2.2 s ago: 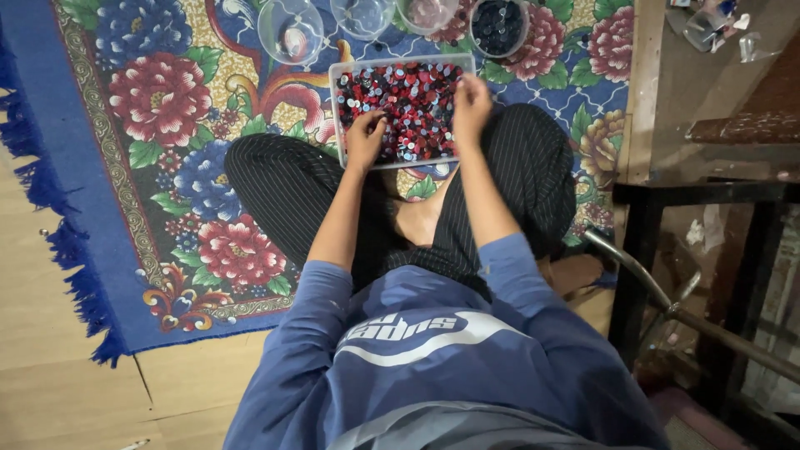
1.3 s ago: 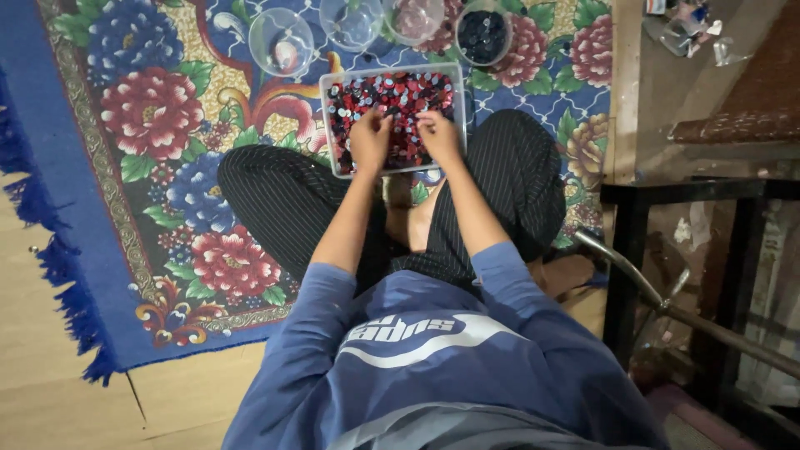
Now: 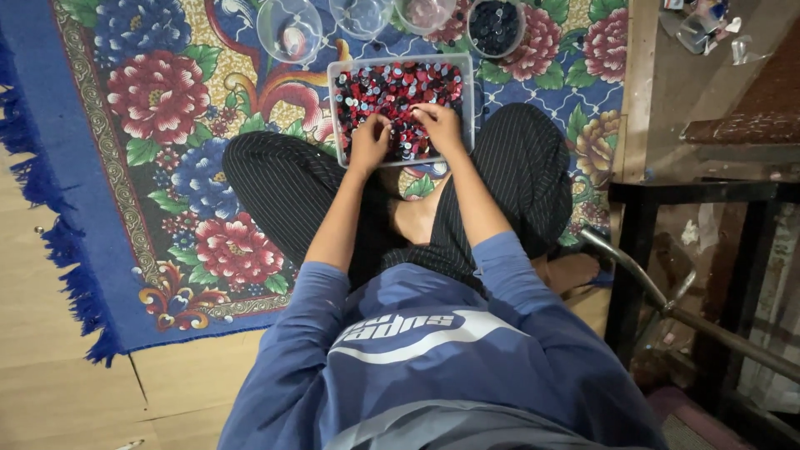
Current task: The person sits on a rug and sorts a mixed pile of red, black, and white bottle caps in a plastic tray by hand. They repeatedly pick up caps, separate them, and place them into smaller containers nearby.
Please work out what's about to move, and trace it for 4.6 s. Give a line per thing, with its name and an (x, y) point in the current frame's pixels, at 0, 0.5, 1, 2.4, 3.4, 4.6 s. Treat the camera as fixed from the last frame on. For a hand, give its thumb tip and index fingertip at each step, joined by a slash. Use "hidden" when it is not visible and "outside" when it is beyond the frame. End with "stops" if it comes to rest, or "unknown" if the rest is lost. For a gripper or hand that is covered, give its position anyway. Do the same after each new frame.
left hand: (391, 125)/(390, 122) (388, 125)/(389, 118) (390, 126)/(391, 118) (400, 157)/(376, 126) (376, 130)/(372, 116) (376, 123)/(372, 120)
right hand: (413, 109)/(412, 104) (403, 117)/(402, 111) (394, 133)/(391, 124) (393, 151)/(409, 126) (410, 116)/(408, 104) (404, 117)/(405, 110)

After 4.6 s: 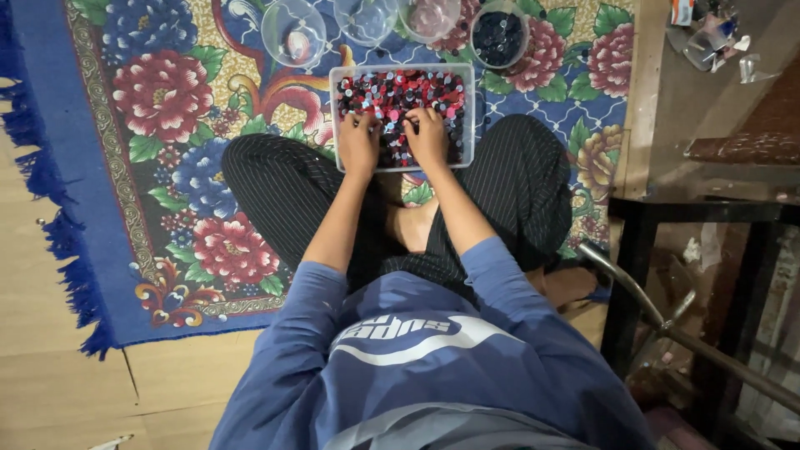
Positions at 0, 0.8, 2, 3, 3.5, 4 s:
small dark button: hidden hidden (396, 125) (445, 85) hidden hidden
left hand: (379, 127)/(375, 124) (395, 109)/(393, 98) (391, 125)/(393, 116) (394, 130)/(393, 109) (393, 130)/(390, 110) (393, 134)/(389, 116)
right hand: (406, 122)/(408, 116) (409, 125)/(410, 120) (398, 128)/(400, 121) (445, 83)/(444, 83) (494, 110)/(494, 103) (496, 109)/(492, 113)

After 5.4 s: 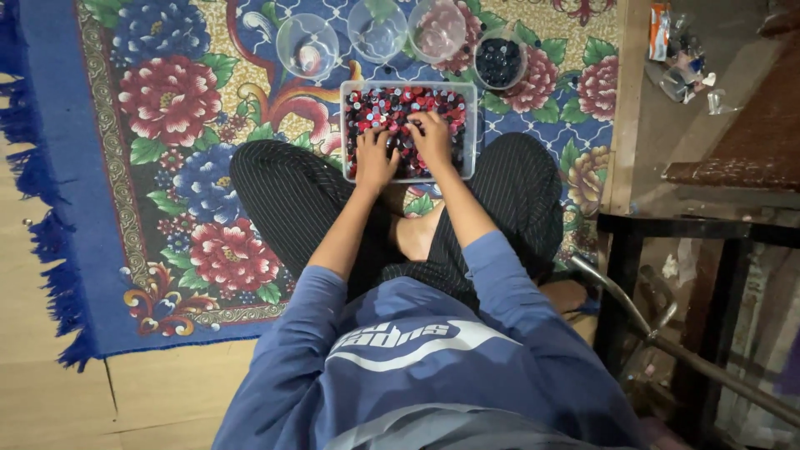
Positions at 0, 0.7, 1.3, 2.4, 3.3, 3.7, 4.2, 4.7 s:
small dark button: hidden hidden hidden (404, 130) (415, 129) (420, 127) (421, 126) (496, 68)
left hand: (396, 151)/(392, 134) (400, 145)/(395, 133) (399, 140)/(398, 137) (398, 136)/(393, 133) (400, 132)/(396, 119) (398, 130)/(396, 126) (390, 134)/(391, 128) (384, 135)/(385, 132)
right hand: (407, 124)/(409, 117) (409, 136)/(410, 129) (413, 133)/(412, 130) (406, 130)/(406, 127) (412, 131)/(416, 127) (420, 129)/(423, 127) (421, 127)/(424, 124) (491, 70)/(503, 62)

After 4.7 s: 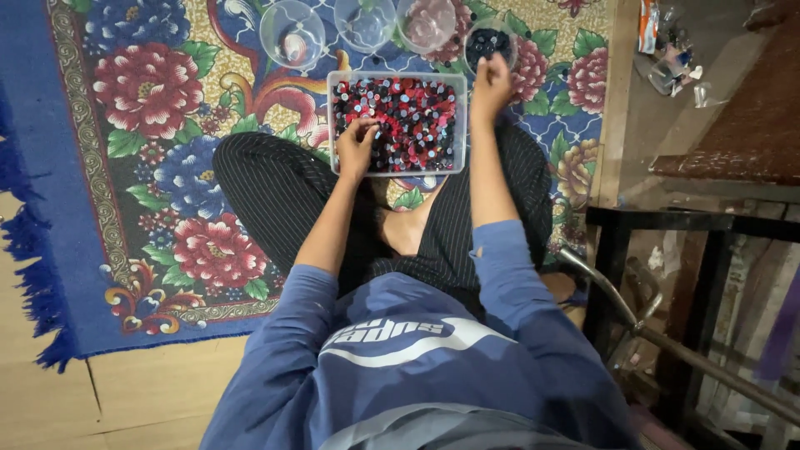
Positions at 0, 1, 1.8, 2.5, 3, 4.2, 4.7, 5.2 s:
small dark button: hidden (405, 120) (413, 116) (414, 115) (492, 52) hidden hidden hidden
left hand: (376, 125)/(377, 122) (391, 124)/(388, 118) (397, 122)/(392, 109) (399, 140)/(395, 134) (405, 153)/(402, 148) (397, 148)/(398, 139) (399, 141)/(401, 132) (392, 136)/(390, 128)
right hand: (484, 59)/(495, 51) (406, 121)/(407, 117) (413, 117)/(415, 113) (415, 116)/(416, 112) (487, 56)/(500, 48) (394, 147)/(395, 131) (404, 134)/(400, 127) (404, 130)/(400, 125)

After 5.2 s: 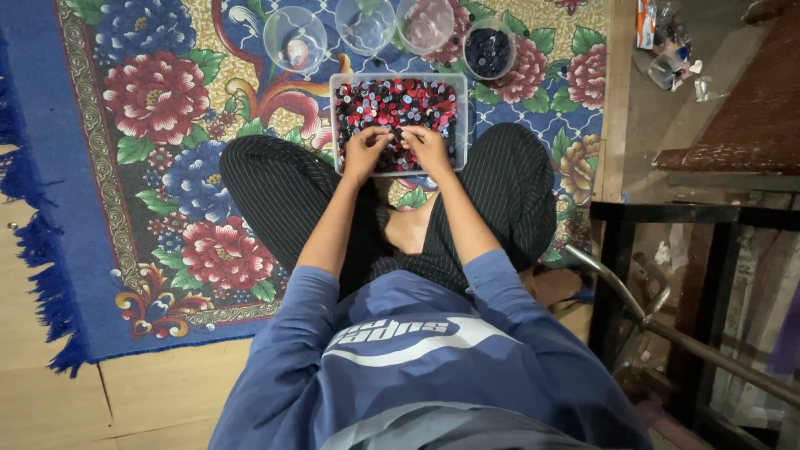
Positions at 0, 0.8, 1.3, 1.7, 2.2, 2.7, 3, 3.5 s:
small dark button: (396, 132) (396, 140) (485, 47) hidden hidden hidden hidden hidden
left hand: (393, 137)/(391, 129) (395, 144)/(396, 138) (386, 137)/(390, 131) (391, 153)/(381, 122) (384, 136)/(383, 133) (378, 140)/(369, 127) stops
right hand: (405, 131)/(400, 126) (397, 141)/(397, 134) (480, 53)/(491, 39) (390, 147)/(391, 125) (392, 137)/(396, 128) (408, 132)/(408, 116) (391, 112)/(392, 94) (392, 127)/(392, 120)

